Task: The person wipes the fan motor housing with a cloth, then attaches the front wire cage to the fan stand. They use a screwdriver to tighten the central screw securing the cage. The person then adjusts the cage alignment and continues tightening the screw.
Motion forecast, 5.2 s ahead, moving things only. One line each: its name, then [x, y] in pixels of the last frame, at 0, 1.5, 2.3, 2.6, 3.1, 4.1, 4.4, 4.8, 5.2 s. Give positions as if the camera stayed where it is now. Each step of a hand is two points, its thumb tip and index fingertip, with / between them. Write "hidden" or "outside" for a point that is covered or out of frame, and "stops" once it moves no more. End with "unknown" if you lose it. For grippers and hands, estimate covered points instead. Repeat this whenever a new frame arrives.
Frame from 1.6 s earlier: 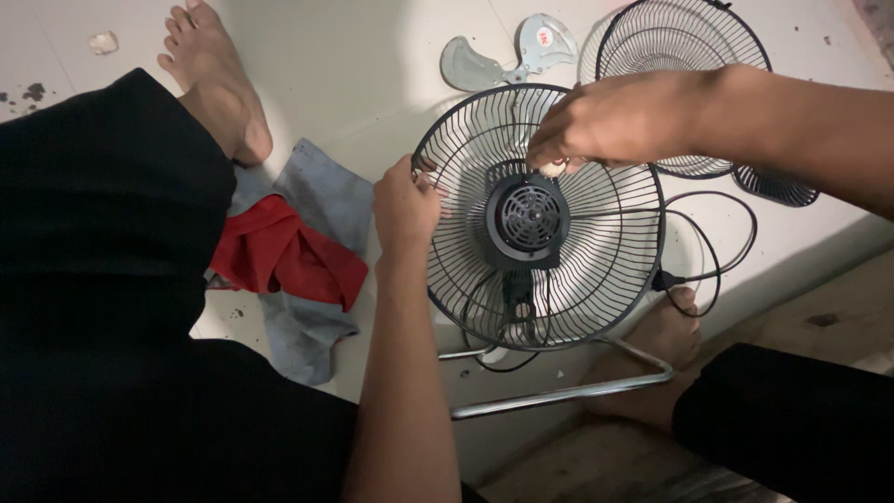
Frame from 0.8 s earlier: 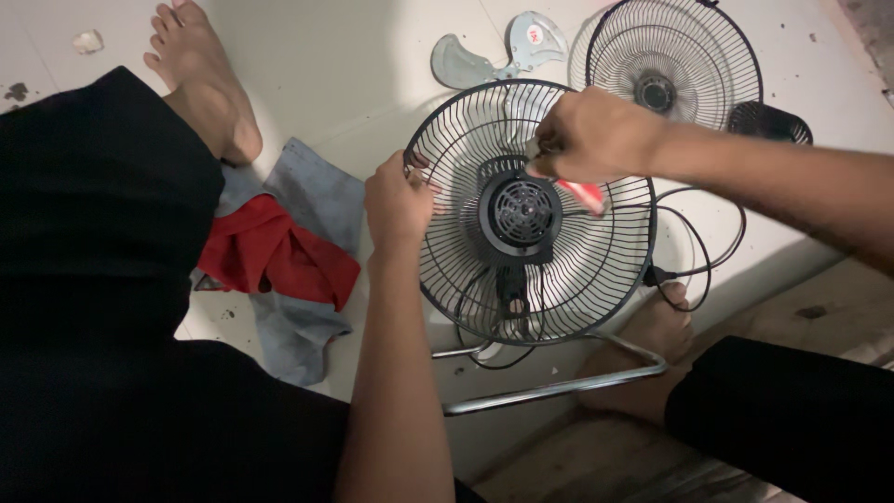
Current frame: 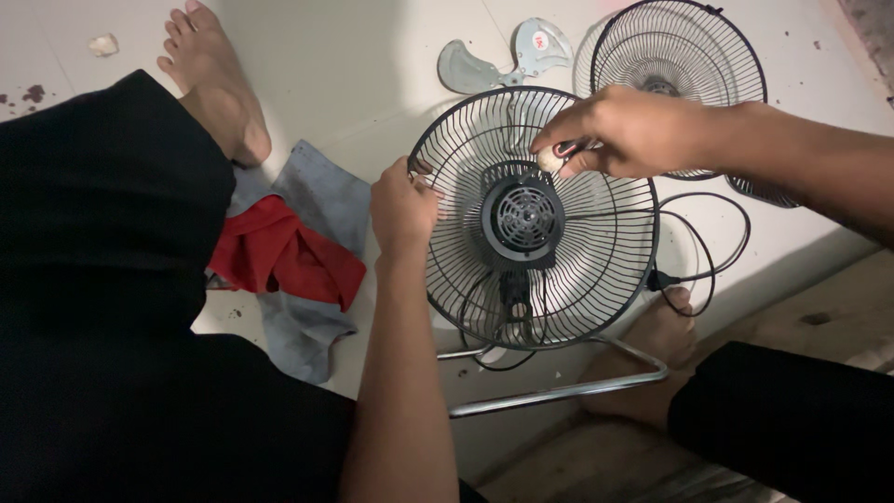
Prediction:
American flag pattern screwdriver: [557, 155] [543, 161] [587, 154] [557, 157] [555, 159] [539, 167] [564, 194] [576, 170] [561, 161]
right hand: [579, 167]/[537, 146] [570, 177]/[556, 167] [559, 153]/[555, 135] [564, 179]/[542, 155] [556, 184]/[531, 144] [585, 176]/[569, 160] [528, 156]/[545, 152] [558, 134]/[577, 153] [570, 180]/[545, 148]

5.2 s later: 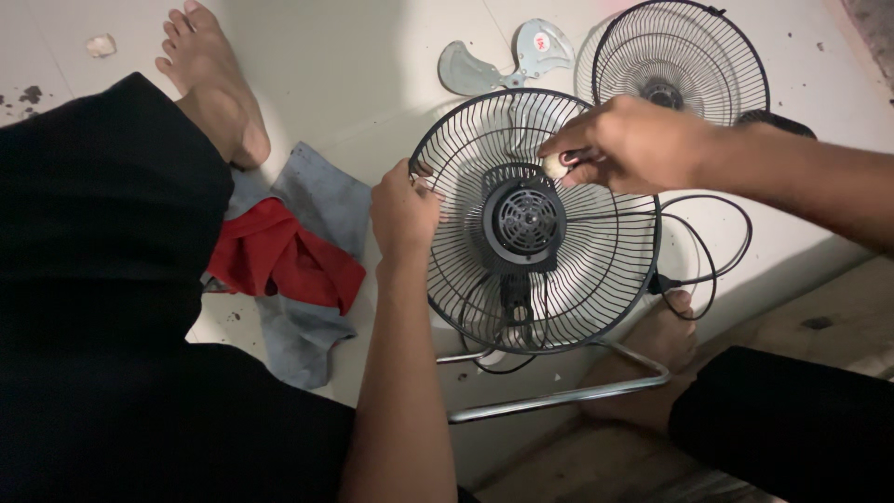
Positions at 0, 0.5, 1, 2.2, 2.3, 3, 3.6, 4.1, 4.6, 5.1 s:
American flag pattern screwdriver: [563, 163] [553, 165] [547, 174] [576, 199] [561, 205] [586, 152] [600, 133] [602, 137] [606, 146] [569, 158]
right hand: [572, 183]/[547, 150] [564, 179]/[532, 154] [602, 166]/[597, 163] [539, 182]/[551, 170] [531, 175]/[543, 161] [596, 101]/[567, 131] [630, 42]/[564, 105] [619, 60]/[569, 109] [582, 102]/[566, 126] [565, 129]/[554, 159]

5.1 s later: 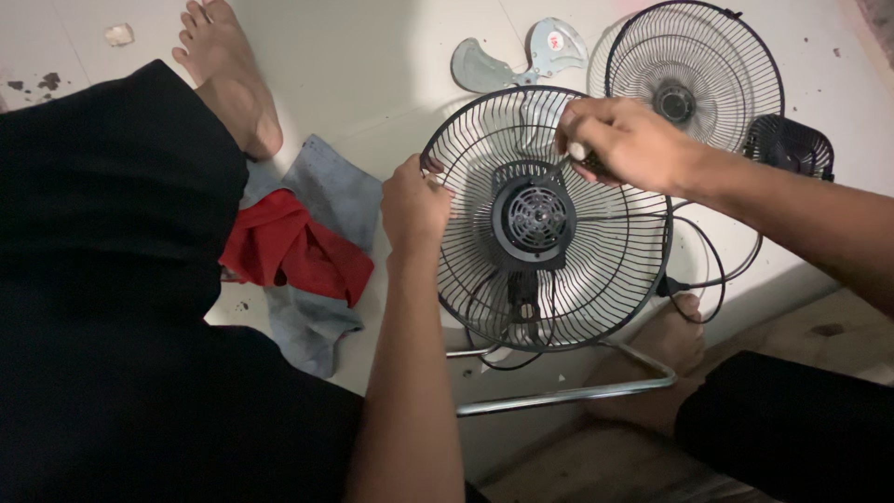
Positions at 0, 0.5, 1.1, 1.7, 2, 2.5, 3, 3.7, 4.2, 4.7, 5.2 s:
American flag pattern screwdriver: [581, 155] [572, 158] [574, 165] [573, 172] [578, 180] [587, 194] [600, 177] [618, 163] [586, 153] [575, 153] [569, 168]
right hand: [579, 126]/[566, 156] [572, 129]/[576, 155] [566, 135]/[570, 162] [559, 148]/[571, 167] [544, 159]/[552, 168] [576, 130]/[571, 161] [571, 147]/[574, 136] [595, 108]/[562, 139] [583, 182]/[574, 156] [584, 175]/[559, 148] [606, 185]/[553, 159]

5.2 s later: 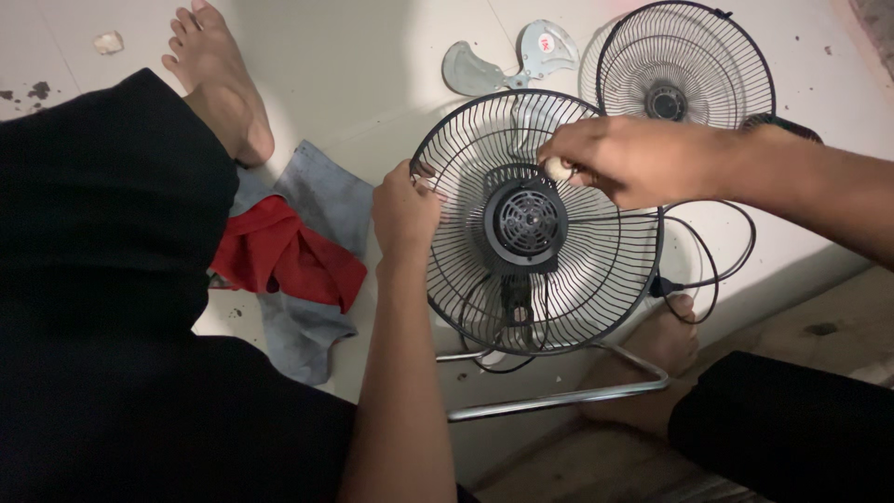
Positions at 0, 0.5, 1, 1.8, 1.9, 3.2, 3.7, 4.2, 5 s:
American flag pattern screwdriver: [560, 168] [555, 152] [593, 155] [554, 164] [547, 163] [561, 161] [550, 163] [583, 180] [558, 160]
right hand: [598, 184]/[544, 159] [551, 169]/[553, 150] [574, 144]/[590, 152] [592, 177]/[548, 152] [569, 181]/[574, 160] [573, 179]/[556, 155] [563, 184]/[564, 163] [591, 147]/[571, 145] [572, 183]/[558, 153]

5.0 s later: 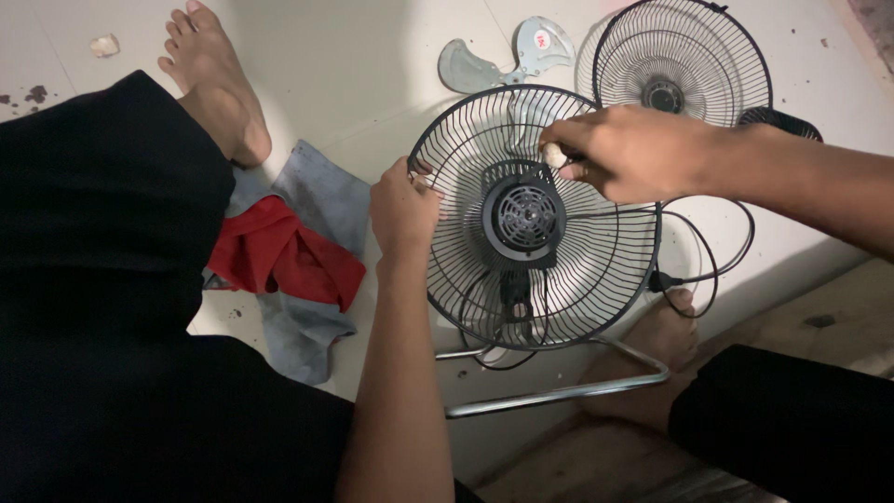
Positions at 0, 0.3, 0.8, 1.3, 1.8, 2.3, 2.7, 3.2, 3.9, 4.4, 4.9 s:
American flag pattern screwdriver: [556, 155] [557, 156] [556, 156] [555, 150] [545, 161] [580, 189] [561, 148] [557, 152] [546, 160] [557, 164] [819, 185]
left hand: [424, 182]/[425, 178] [422, 179]/[425, 175] [431, 183]/[424, 173] [422, 179]/[426, 175] [428, 180]/[423, 174] [434, 185]/[425, 174] [428, 181]/[421, 172] [423, 179]/[425, 174] [427, 181]/[422, 175] [431, 184]/[423, 171] [431, 166]/[410, 173]
right hand: [569, 178]/[555, 149] [569, 177]/[555, 151] [573, 175]/[567, 153] [567, 168]/[554, 142] [580, 187]/[576, 159] [545, 150]/[558, 153] [569, 167]/[561, 141] [570, 176]/[559, 151] [599, 178]/[571, 148] [562, 177]/[573, 157] [783, 178]/[789, 138]

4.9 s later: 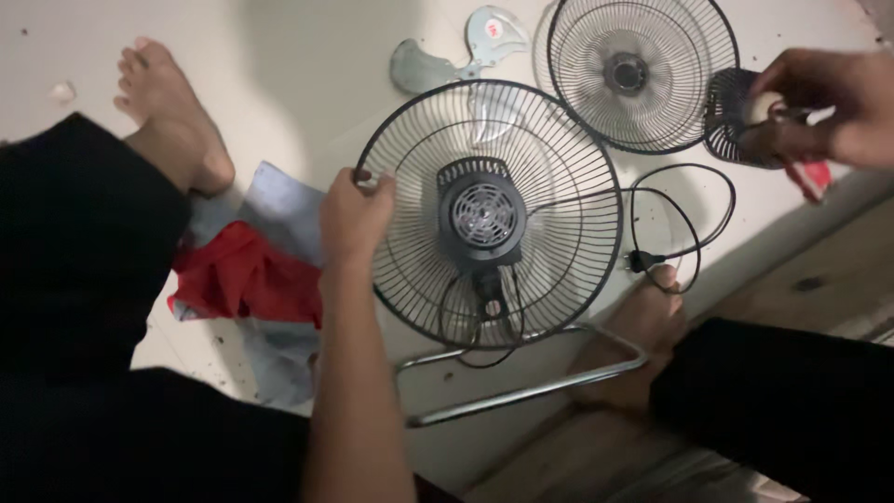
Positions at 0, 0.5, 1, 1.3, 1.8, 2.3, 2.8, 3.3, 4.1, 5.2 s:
black wire-cage fan on metal stand: [483, 218] [488, 235] stops
American flag pattern screwdriver: [789, 144] [655, 239] [571, 258] [575, 256] [580, 262] stops
left hand: [389, 174]/[372, 184] [387, 150]/[372, 171] [362, 90]/[368, 111] [446, 102]/[451, 123] [448, 152]/[450, 168] [447, 150]/[450, 166] [456, 149]/[460, 166] [394, 42]/[399, 50] [403, 261]/[385, 246] [392, 255]/[324, 256]
right hand: [746, 142]/[748, 100] [636, 254]/[648, 225] [590, 266]/[580, 237] [570, 268]/[565, 246] [612, 223]/[600, 209] [515, 217]/[510, 209] [495, 217]/[492, 209] [626, 164]/[613, 160] [604, 266]/[592, 253] [586, 295]/[590, 284]

